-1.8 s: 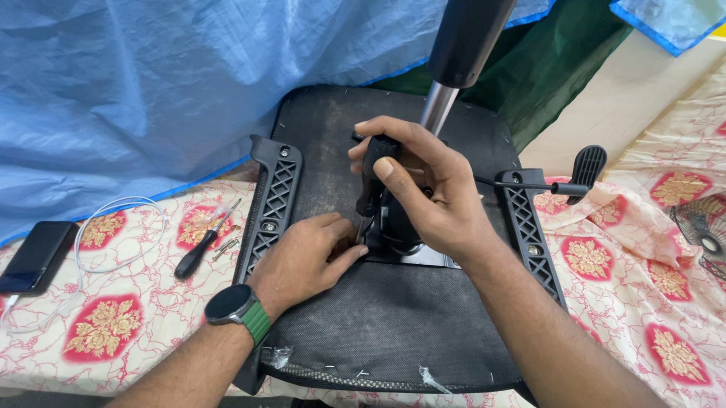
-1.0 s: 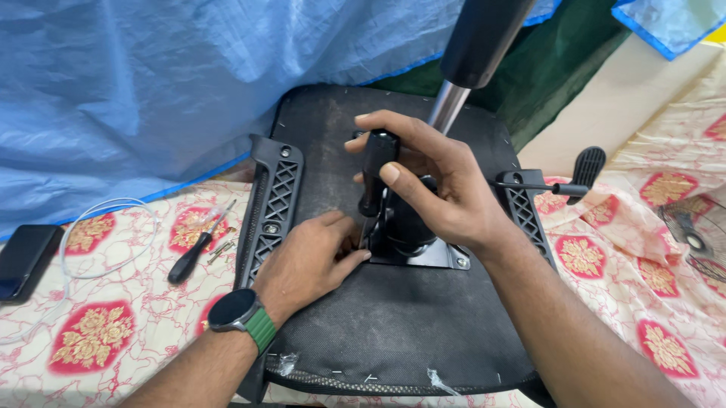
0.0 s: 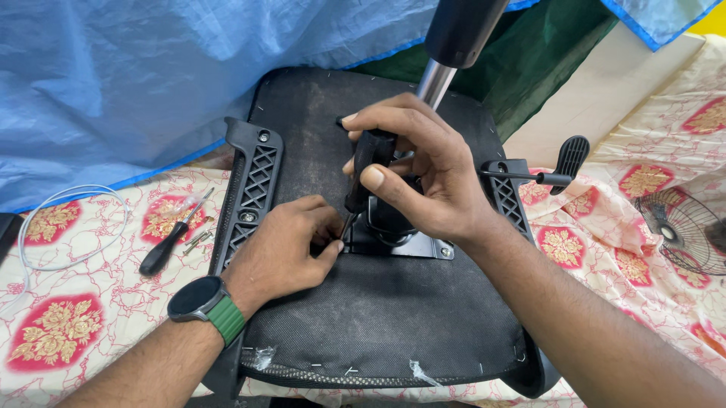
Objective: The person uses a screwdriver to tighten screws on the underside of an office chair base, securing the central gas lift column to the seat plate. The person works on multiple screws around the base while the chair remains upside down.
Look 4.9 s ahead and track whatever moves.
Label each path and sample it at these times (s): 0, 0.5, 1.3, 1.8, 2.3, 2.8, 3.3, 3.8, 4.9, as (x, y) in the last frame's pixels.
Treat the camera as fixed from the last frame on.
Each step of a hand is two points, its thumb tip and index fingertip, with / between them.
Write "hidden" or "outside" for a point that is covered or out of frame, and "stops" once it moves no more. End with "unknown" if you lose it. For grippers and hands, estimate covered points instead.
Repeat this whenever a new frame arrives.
black-handled screwdriver: (362, 184) (361, 173) (363, 180) (357, 182) (362, 179) (359, 177) (326, 181) (314, 175) (303, 171)
left hand: (338, 245)/(337, 237) (341, 242)/(337, 233) (344, 247)/(334, 237) (347, 250)/(341, 236) (346, 246)/(336, 235) (344, 247)/(330, 241) (194, 181)/(209, 192) (147, 259)/(145, 246) (181, 253)/(170, 251)
right hand: (364, 171)/(353, 125) (375, 152)/(354, 113) (370, 173)/(345, 127) (354, 177)/(338, 131) (351, 171)/(343, 119) (353, 157)/(354, 98) (333, 135)/(336, 84) (322, 125)/(332, 85) (312, 115)/(327, 76)

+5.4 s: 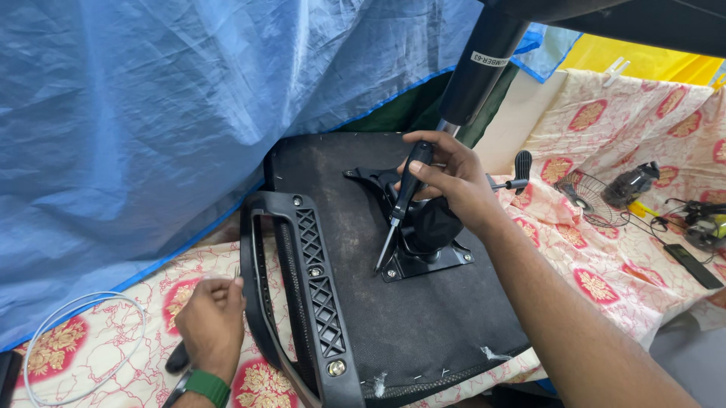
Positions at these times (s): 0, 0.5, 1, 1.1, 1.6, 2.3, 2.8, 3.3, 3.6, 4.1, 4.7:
black-handled screwdriver: (402, 204) (416, 207) (463, 179) (480, 178) (472, 169) (432, 178) (432, 177) (434, 177) (408, 168) (414, 139) (395, 125)
small silver screw: (238, 273) (356, 194) (360, 173) (358, 176) stops
left hand: (239, 283)/(229, 288) (353, 193)/(343, 188) (354, 173)/(349, 172) (351, 173)/(346, 171) (348, 173)/(346, 170) (349, 175)/(344, 175) (356, 177)/(351, 176) (355, 176)/(350, 176) (351, 175)/(348, 173) (350, 175)/(347, 164) (358, 175)/(358, 167)
right hand: (413, 166)/(407, 140) (435, 175)/(431, 144) (514, 144)/(503, 116) (521, 138)/(510, 117) (457, 135)/(448, 136) (426, 193)/(429, 173) (425, 191)/(425, 176) (426, 189)/(425, 174) (412, 173)/(407, 171) (398, 129)/(397, 96) (397, 104)/(396, 75)

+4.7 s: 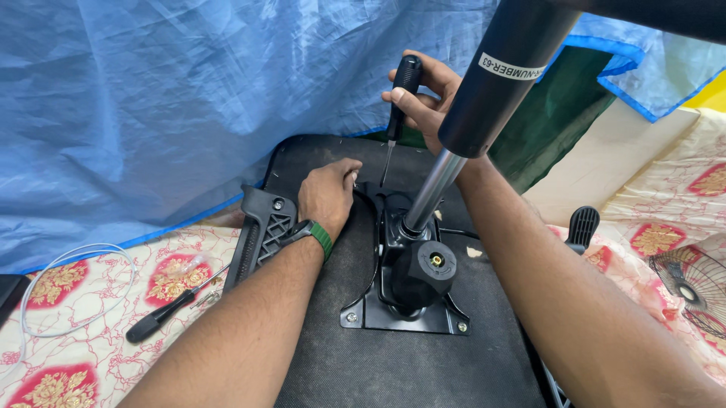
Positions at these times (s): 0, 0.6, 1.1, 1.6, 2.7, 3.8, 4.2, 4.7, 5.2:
black-handled screwdriver: (396, 119) (381, 111) (376, 110) (370, 111) (364, 112) (369, 111) (377, 112) (366, 109) (363, 107)
right hand: (397, 92)/(408, 54) (388, 82)/(403, 46) (382, 82)/(394, 43) (361, 93)/(369, 37) (363, 109)/(373, 47) (356, 116)/(374, 91) (360, 118)/(370, 96) (352, 122)/(366, 103) (352, 117)/(359, 105)

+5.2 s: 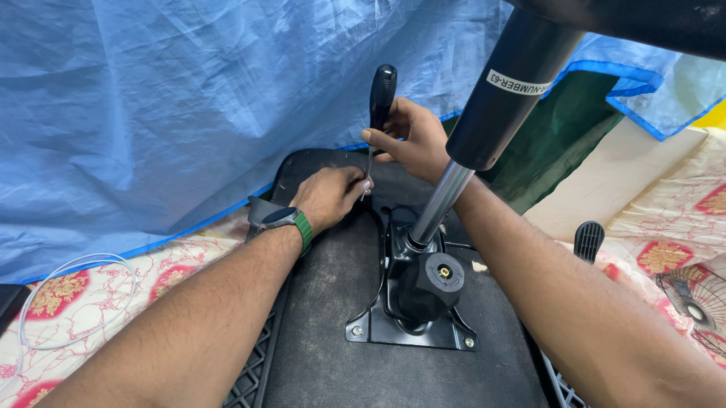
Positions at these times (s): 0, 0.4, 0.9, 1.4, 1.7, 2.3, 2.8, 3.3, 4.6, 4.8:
black-handled screwdriver: (377, 125) (377, 123) (381, 128) (380, 129) (380, 128) (381, 131) (373, 131) (375, 128) (385, 134) (388, 139)
left hand: (370, 183)/(366, 187) (370, 179)/(367, 183) (372, 180)/(371, 178) (377, 176)/(371, 172) (373, 176)/(372, 175) (368, 178)/(369, 176) (387, 146)/(373, 136) (387, 153)/(367, 152) (382, 161)/(379, 158) (386, 164)/(377, 159)
right hand: (366, 134)/(373, 123) (368, 134)/(371, 122) (367, 140)/(371, 129) (362, 142)/(376, 130) (366, 143)/(367, 130) (371, 162)/(370, 163) (369, 159)/(371, 160) (371, 169)/(368, 168) (372, 175)/(371, 178) (373, 176)/(375, 176)

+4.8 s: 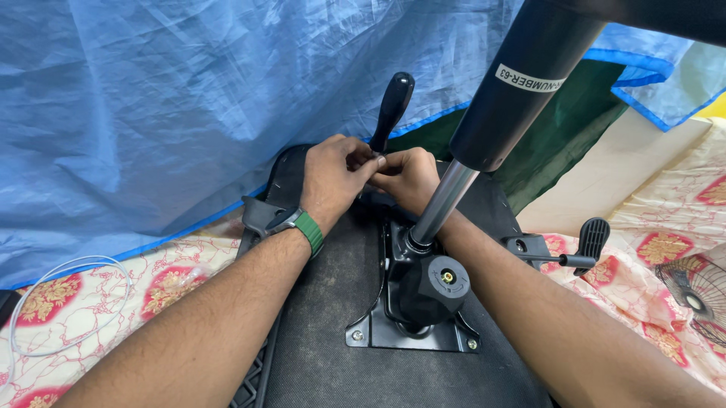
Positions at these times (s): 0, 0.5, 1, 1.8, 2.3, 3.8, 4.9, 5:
black-handled screwdriver: (382, 134) (367, 127) (377, 126) (377, 126) (368, 124) (376, 127) (360, 125) (361, 126)
left hand: (381, 160)/(371, 155) (373, 155)/(365, 154) (374, 157)/(371, 153) (378, 159)/(369, 154) (374, 157)/(364, 154) (374, 158)/(366, 146) (362, 159)/(363, 155) (363, 158)/(366, 157)
right hand: (367, 173)/(370, 172) (367, 171)/(366, 166) (365, 170)/(367, 162) (368, 170)/(372, 172) (364, 173)/(368, 173) (366, 172)/(370, 177) (380, 168)/(369, 157) (401, 134)/(385, 121)

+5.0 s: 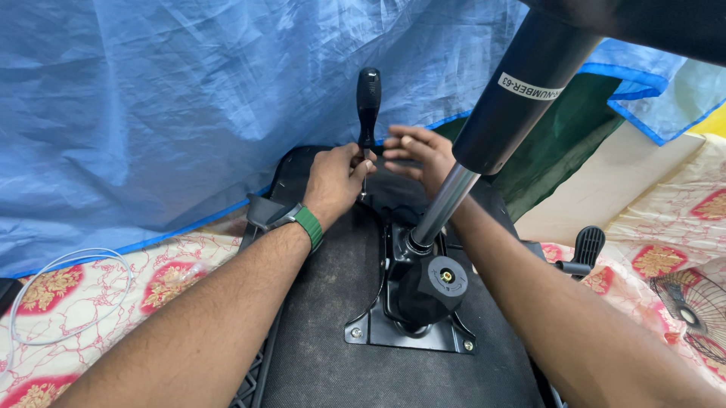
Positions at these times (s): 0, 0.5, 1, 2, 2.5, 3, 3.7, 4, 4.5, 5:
black-handled screwdriver: (366, 130) (390, 135) (394, 142) (381, 130) (376, 128) (374, 131) (383, 129) (381, 133) stops
left hand: (368, 162)/(370, 161) (380, 165)/(385, 162) (388, 164)/(379, 162) (374, 169)/(377, 164) (369, 171)/(372, 170) (391, 146)/(371, 137) (397, 143)/(377, 140) (388, 157)/(373, 147) (383, 159)/(366, 155) (380, 163)/(365, 163)
right hand: (406, 139)/(390, 126) (410, 99)/(405, 74) (397, 109)/(383, 88) (371, 140)/(369, 116) (370, 159)/(367, 152) (371, 166)/(372, 163) (372, 168)/(373, 171) (372, 171)/(381, 175) (368, 180)/(369, 182) (366, 179)/(369, 184)

